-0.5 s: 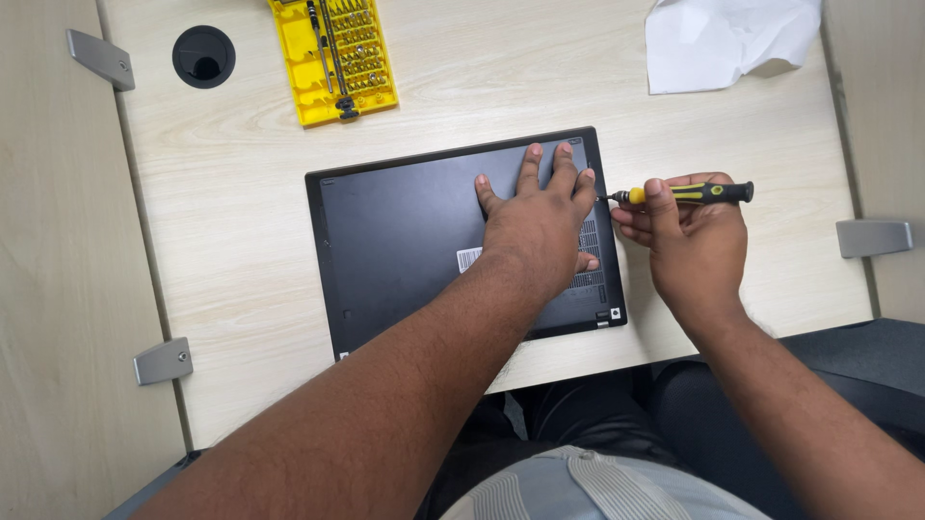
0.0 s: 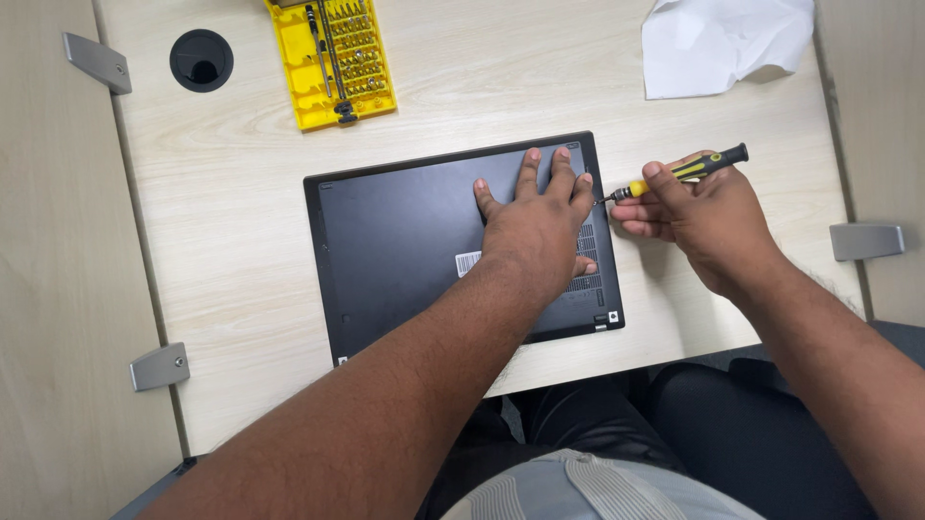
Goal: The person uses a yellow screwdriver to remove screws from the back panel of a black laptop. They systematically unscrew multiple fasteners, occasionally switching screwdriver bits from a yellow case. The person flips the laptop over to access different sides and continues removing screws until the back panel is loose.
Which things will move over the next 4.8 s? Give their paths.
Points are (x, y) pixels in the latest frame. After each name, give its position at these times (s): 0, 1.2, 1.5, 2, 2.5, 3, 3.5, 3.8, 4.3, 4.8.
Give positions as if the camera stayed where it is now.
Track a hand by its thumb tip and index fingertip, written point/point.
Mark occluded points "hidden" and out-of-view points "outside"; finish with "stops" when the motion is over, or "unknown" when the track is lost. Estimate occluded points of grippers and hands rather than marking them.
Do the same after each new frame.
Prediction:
yellow and black screwdriver: (676, 175) (676, 175) (670, 172) (663, 172) (642, 176) (644, 181) (645, 179) (642, 179) (644, 196) (624, 190)
right hand: (652, 165)/(641, 187) (647, 182)/(670, 166) (639, 180)/(664, 168) (628, 192)/(655, 173) (614, 201)/(626, 181) (624, 200)/(637, 165) (608, 196)/(637, 170) (620, 195)/(645, 144) (614, 199)/(628, 183) (618, 202)/(626, 168)

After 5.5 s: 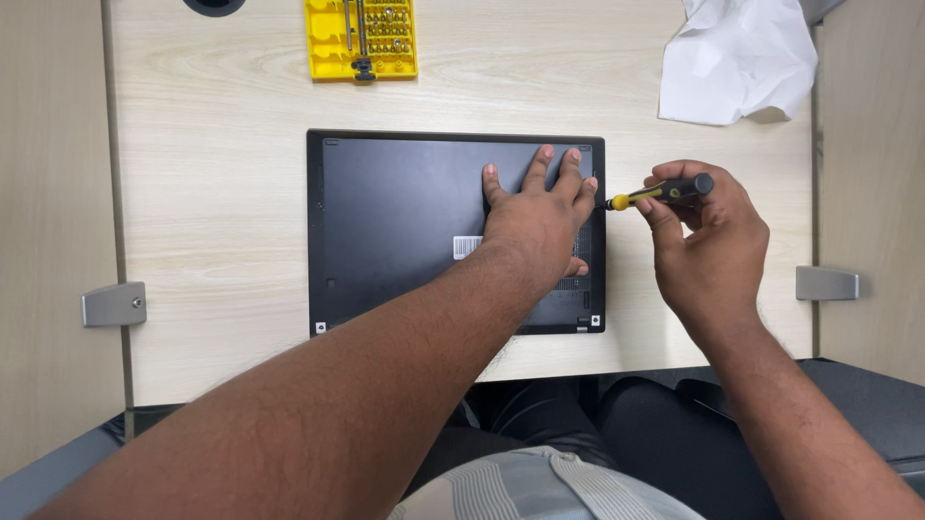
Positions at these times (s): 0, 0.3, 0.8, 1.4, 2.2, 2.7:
yellow and black screwdriver: (658, 194) (657, 200) (672, 199) (675, 211) (673, 206) (665, 210)
right hand: (642, 199)/(659, 179) (646, 210)/(664, 185) (663, 198)/(691, 186) (672, 200)/(698, 194) (684, 193)/(683, 197) (686, 202)/(663, 211)

